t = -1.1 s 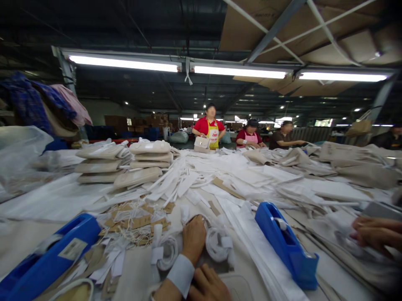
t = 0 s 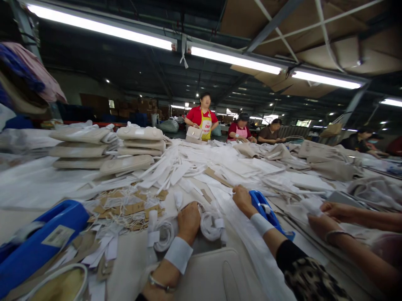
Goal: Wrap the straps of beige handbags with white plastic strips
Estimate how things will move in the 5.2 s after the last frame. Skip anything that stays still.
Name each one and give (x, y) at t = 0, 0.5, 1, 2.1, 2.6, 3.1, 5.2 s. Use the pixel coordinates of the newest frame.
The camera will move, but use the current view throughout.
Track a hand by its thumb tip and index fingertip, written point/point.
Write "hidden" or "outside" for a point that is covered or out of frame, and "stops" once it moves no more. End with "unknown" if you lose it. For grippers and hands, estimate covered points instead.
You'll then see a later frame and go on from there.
beige handbag with coiled straps: (201, 276) (200, 268) (199, 268) (205, 267) (204, 260) (200, 266) (202, 289)
white plastic strip: hidden hidden (228, 183) (245, 168) (264, 175) hidden (227, 238)
left hand: (195, 207)/(198, 209) (195, 208)/(198, 210) (194, 208)/(198, 210) (194, 208)/(198, 210) (192, 206)/(197, 209) (197, 198)/(201, 202) (211, 206)/(211, 213)
right hand: (231, 193)/(233, 192) (216, 189)/(218, 186) (223, 183)/(226, 181) (252, 146)/(253, 148) (272, 137)/(269, 133) unknown

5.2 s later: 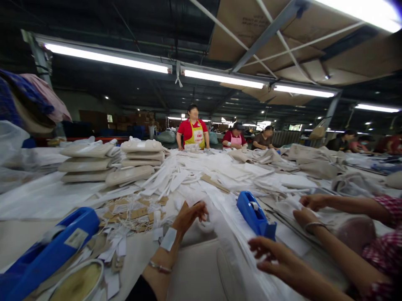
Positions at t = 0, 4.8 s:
beige handbag with coiled straps: (200, 268) (196, 248)
left hand: (205, 203)/(205, 209) (182, 206)/(184, 206)

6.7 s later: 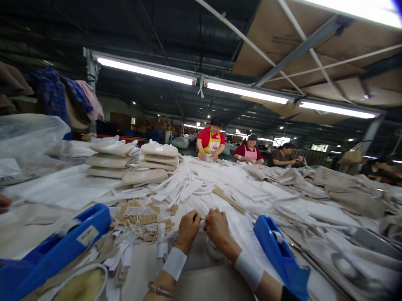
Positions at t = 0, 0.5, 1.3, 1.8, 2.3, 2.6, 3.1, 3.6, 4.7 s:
beige handbag with coiled straps: (207, 280) (209, 279) outside stops
white plastic strip: hidden hidden (208, 235) (203, 232) stops
left hand: (199, 217)/(201, 224) (201, 234)/(204, 235) (203, 219)/(203, 227) (197, 221)/(199, 222) stops

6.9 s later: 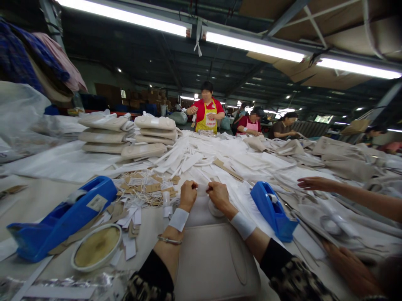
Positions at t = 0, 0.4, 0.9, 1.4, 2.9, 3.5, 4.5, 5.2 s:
white plastic strip: (202, 197) (202, 198) (202, 198) (201, 195) (202, 245) (204, 252) (210, 271) outside
left hand: (193, 190)/(198, 189) (194, 190)/(197, 191) (195, 190)/(198, 190) (193, 179)/(197, 179) (210, 197)/(208, 203) (211, 198)/(209, 203) (198, 278)/(214, 267) (202, 287)/(214, 270)
right hand: (210, 190)/(207, 191) (210, 190)/(207, 192) (210, 190)/(207, 191) (209, 191)/(206, 191) (204, 260)/(203, 269) (212, 280)/(201, 272) outside outside

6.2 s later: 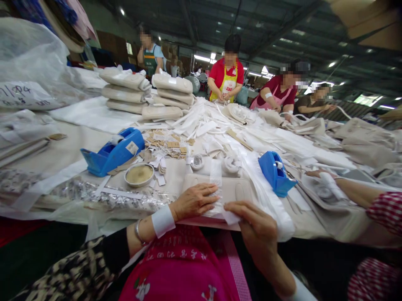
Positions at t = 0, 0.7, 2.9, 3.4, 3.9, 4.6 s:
white plastic strip: (225, 211) (215, 175) hidden hidden (217, 179) (217, 192)
left hand: (214, 208)/(220, 200) (213, 208)/(219, 186) unknown
right hand: (239, 213)/(224, 213) (217, 174)/(216, 180) (299, 178)/(298, 179) unknown

